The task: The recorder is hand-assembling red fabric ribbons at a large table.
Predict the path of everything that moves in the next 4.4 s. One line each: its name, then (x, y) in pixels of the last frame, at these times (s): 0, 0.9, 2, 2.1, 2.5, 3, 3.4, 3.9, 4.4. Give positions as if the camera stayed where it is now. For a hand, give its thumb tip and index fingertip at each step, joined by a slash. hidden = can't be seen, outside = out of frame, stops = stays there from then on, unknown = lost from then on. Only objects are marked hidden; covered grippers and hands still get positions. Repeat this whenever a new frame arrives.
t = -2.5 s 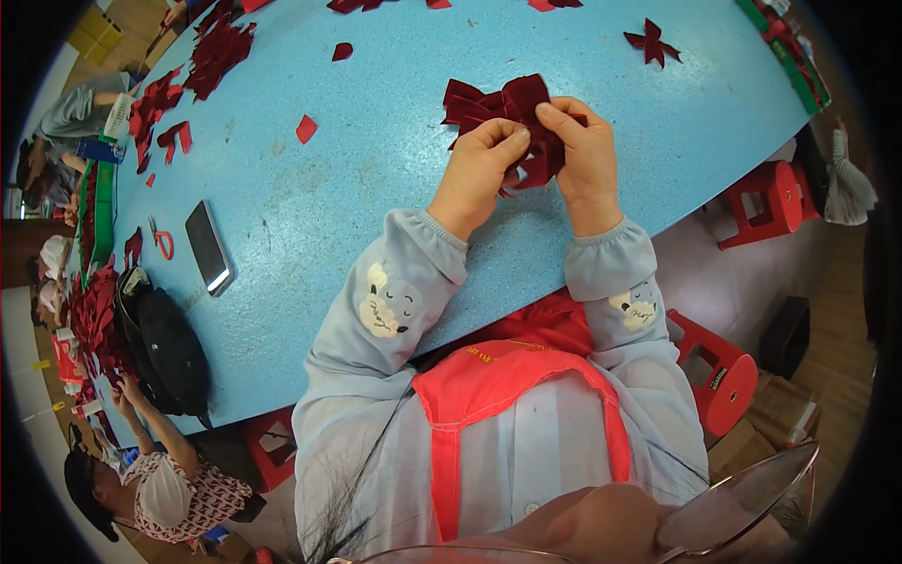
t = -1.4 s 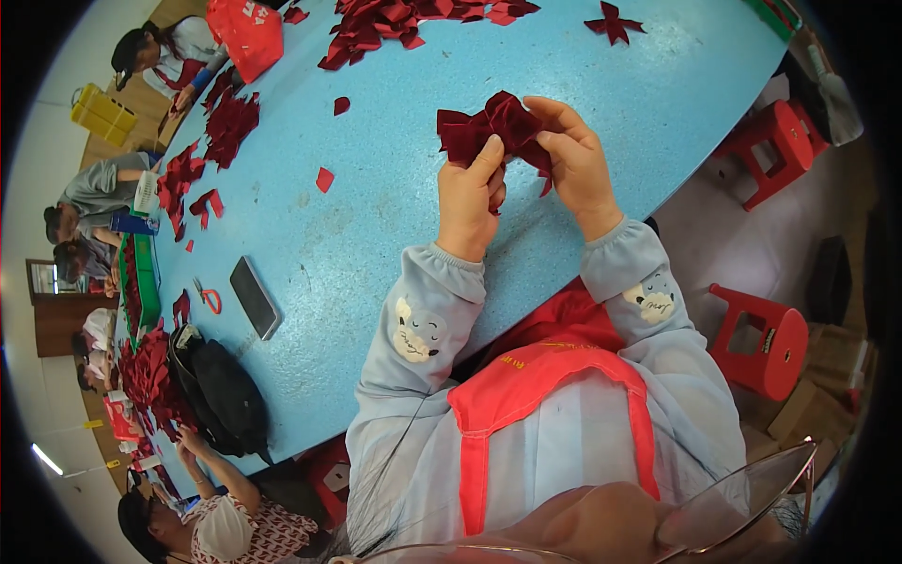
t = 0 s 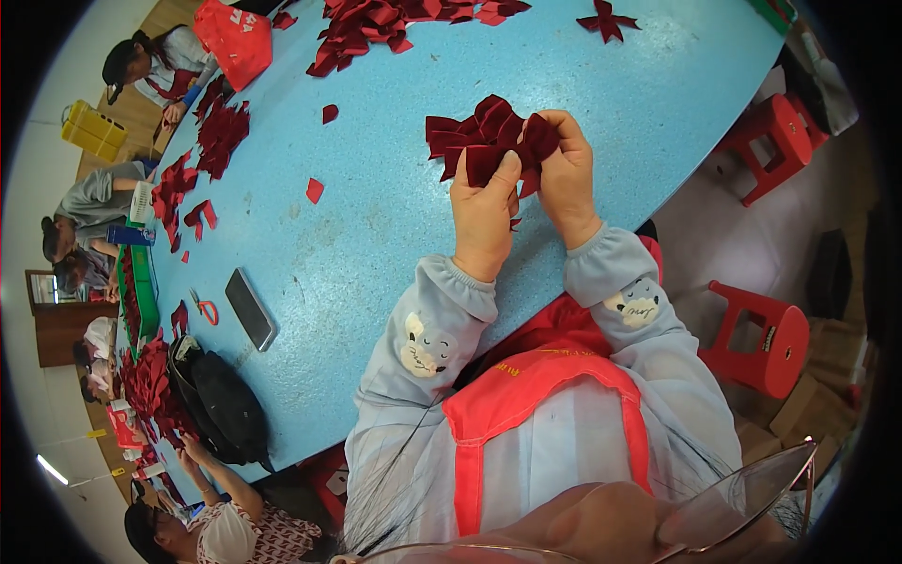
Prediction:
dark red velvet ribbon bow: (513, 149) (516, 146) (514, 150) (519, 147) (530, 140) (520, 139) (442, 142) (375, 131) (376, 176)
left hand: (517, 159)/(513, 151) (482, 140)/(502, 145) (515, 146)/(516, 151) (520, 145)/(522, 148) (537, 141)/(538, 136) (530, 144)/(534, 140) (446, 147)/(450, 140) (371, 128)/(374, 116) (366, 166)/(333, 160)
right hand: (531, 128)/(529, 121) (541, 128)/(532, 121) (525, 140)/(525, 136) (527, 135)/(528, 130) (538, 125)/(539, 122) (529, 124)/(534, 123) (454, 125)/(456, 119) (379, 98)/(376, 99) (401, 202)/(403, 164)

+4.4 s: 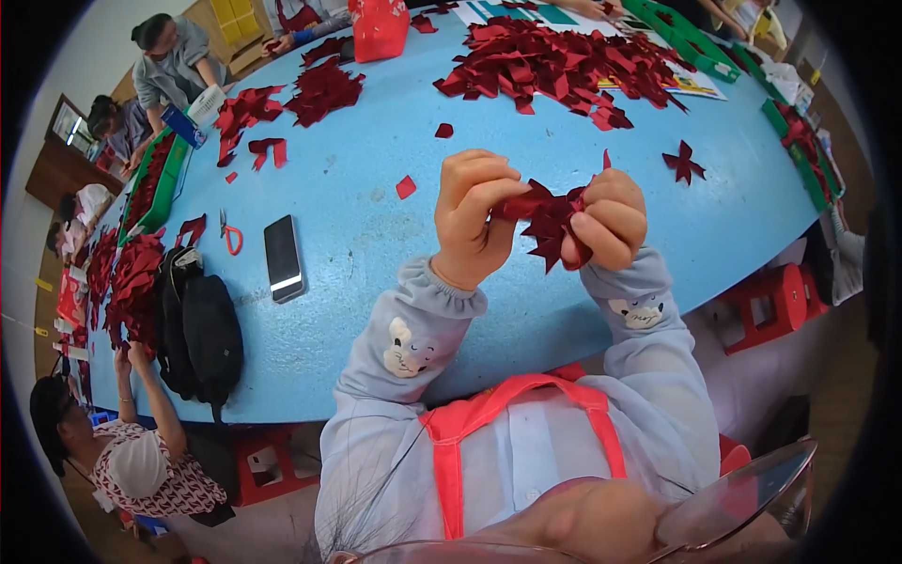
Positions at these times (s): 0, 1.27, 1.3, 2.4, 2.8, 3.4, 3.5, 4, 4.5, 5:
dark red velvet ribbon bow: (547, 210) (562, 215) (557, 209) (497, 189) (484, 185) (471, 189) (465, 197) (467, 204) (467, 192) (469, 195)
left hand: (528, 198)/(519, 181) (579, 232)/(568, 208) (572, 224)/(563, 203) (468, 173)/(477, 174) (474, 193)/(474, 195) (463, 202)/(463, 202) (462, 205)/(461, 203) (451, 239)/(453, 229) (450, 260)/(451, 254) (450, 267)/(451, 262)
right hand: (561, 236)/(580, 214) (570, 208)/(579, 191) (566, 196)/(573, 184) (515, 183)/(504, 170) (504, 186)/(495, 175) (478, 171)/(478, 175) (488, 173)/(490, 172) (503, 211)/(496, 200) (534, 174)/(531, 166) (522, 218)/(518, 213)

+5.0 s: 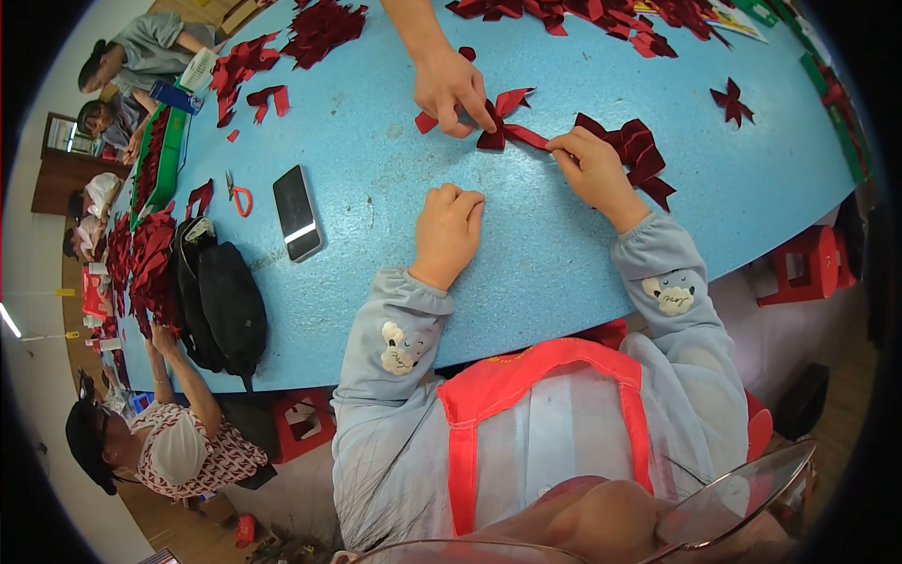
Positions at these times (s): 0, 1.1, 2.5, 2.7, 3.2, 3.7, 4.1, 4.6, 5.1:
dark red velvet ribbon bow: (502, 125) (520, 96) (520, 96) (520, 96) (504, 93) (492, 117) (467, 139) (485, 139) (525, 170)
left hand: (483, 206)/(484, 201) (480, 209)/(481, 203) (481, 208)/(482, 204) (483, 197)/(482, 186) (486, 143)/(489, 135) (476, 177)/(478, 169) (468, 147)/(452, 146) (482, 140)/(490, 132) (520, 170)/(522, 159)
right hand: (564, 151)/(558, 145) (551, 170)/(546, 162) (630, 186)/(629, 176) (612, 176)/(611, 169) (564, 102)/(560, 97) (521, 104)/(507, 87) (503, 139)/(495, 125) (523, 138)/(510, 113) (544, 156)/(525, 131)

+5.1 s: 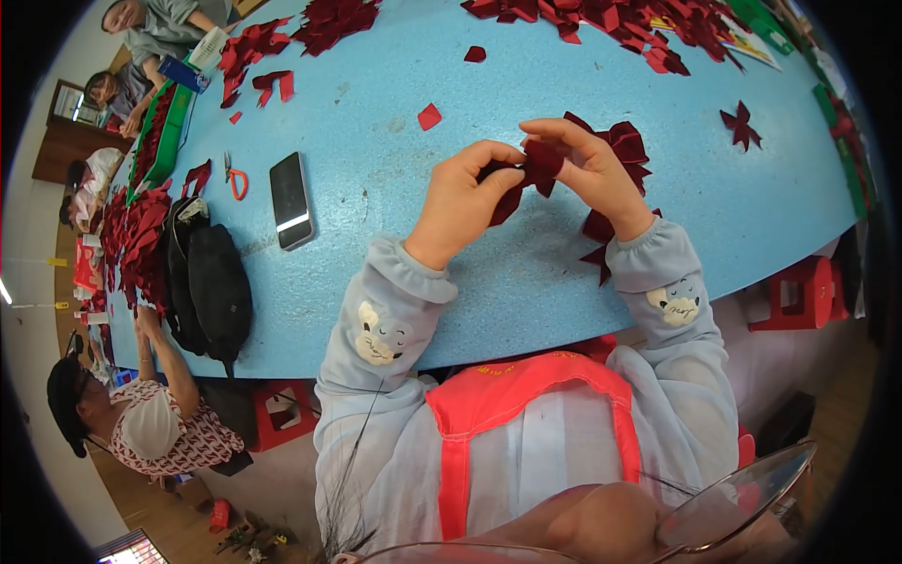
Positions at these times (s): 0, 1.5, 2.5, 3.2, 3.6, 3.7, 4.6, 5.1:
dark red velvet ribbon bow: (527, 169) (568, 194) (603, 185) (600, 181) (584, 172) (593, 174) (579, 169) (593, 173)
left hand: (521, 173)/(524, 162) (523, 178)/(530, 164) (542, 162)/(549, 169) (545, 147)/(552, 170) (538, 144)/(543, 166) (536, 146)/(542, 165) (528, 159)/(528, 165) (541, 158)/(543, 160)
right hand: (547, 161)/(530, 133) (568, 149)/(561, 151) (570, 141)/(566, 152) (569, 148)/(572, 146) (564, 138)/(562, 124) (574, 139)/(576, 136) (569, 136)/(568, 125) (584, 137)/(584, 136)

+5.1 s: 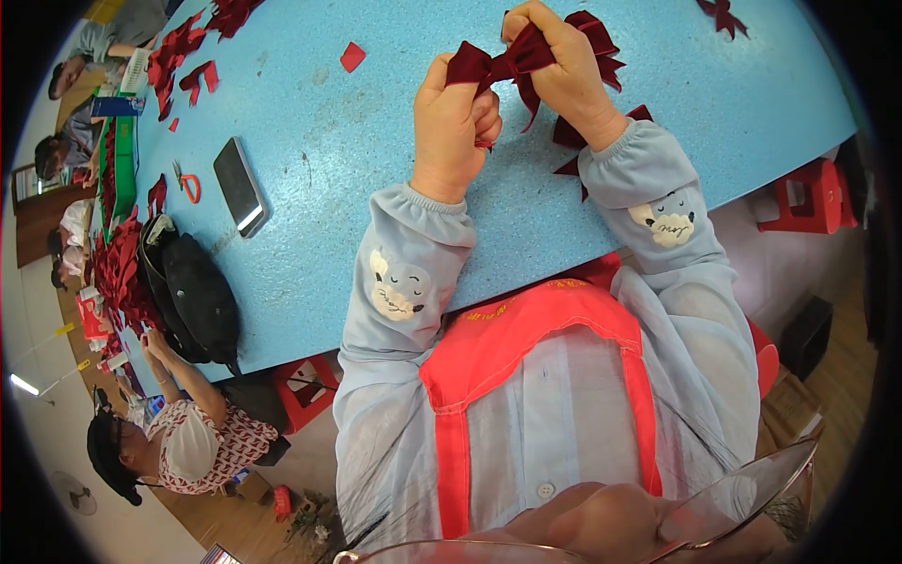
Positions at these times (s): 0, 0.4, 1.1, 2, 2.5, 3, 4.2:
left hand: (475, 69)/(479, 71) (472, 66)/(478, 80) (448, 50)/(469, 84) (455, 57)/(471, 73) (474, 62)/(481, 66) (493, 62)/(500, 79) (490, 61)/(502, 79)
right hand: (523, 34)/(523, 33) (519, 33)/(526, 39) (519, 39)/(525, 39) (508, 43)/(500, 45) (514, 36)/(512, 58) (517, 31)/(517, 50) (504, 33)/(488, 41)

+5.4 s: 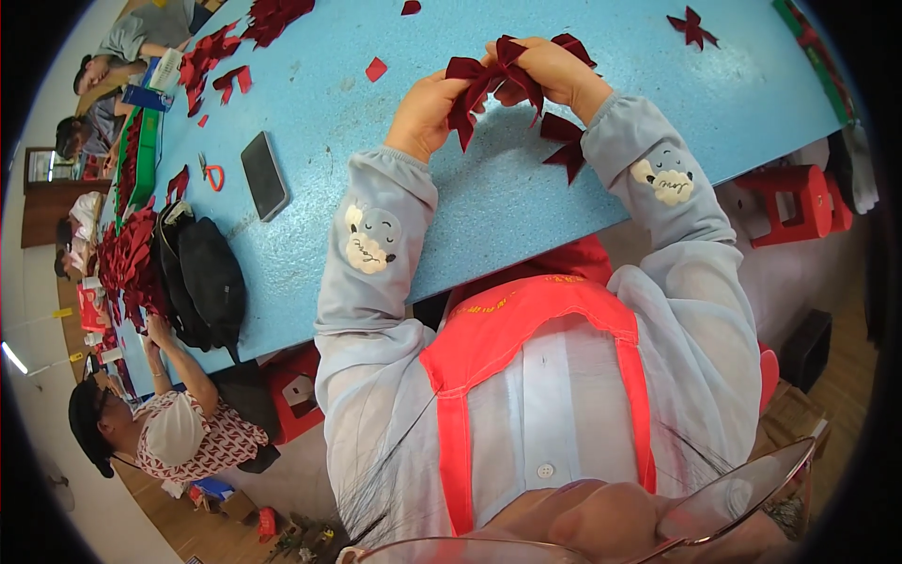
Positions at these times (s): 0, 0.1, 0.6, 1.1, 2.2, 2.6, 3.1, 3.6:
dark red velvet ribbon bow: (496, 75) (495, 73) (488, 71) (492, 68) (479, 86) (475, 89) (480, 86) (481, 109)
left hand: (477, 79)/(486, 79) (473, 74)/(481, 72) (466, 74)/(469, 71) (464, 70)/(463, 70) (437, 78)/(448, 60) (467, 87)/(478, 84) (475, 91)/(485, 91) (475, 111)/(484, 109)
right hand: (492, 46)/(485, 67) (493, 48)/(487, 67) (508, 56)/(496, 55) (513, 49)/(506, 56) (488, 49)/(481, 50) (479, 70)/(471, 68) (477, 67)/(473, 56) (497, 88)/(482, 70)

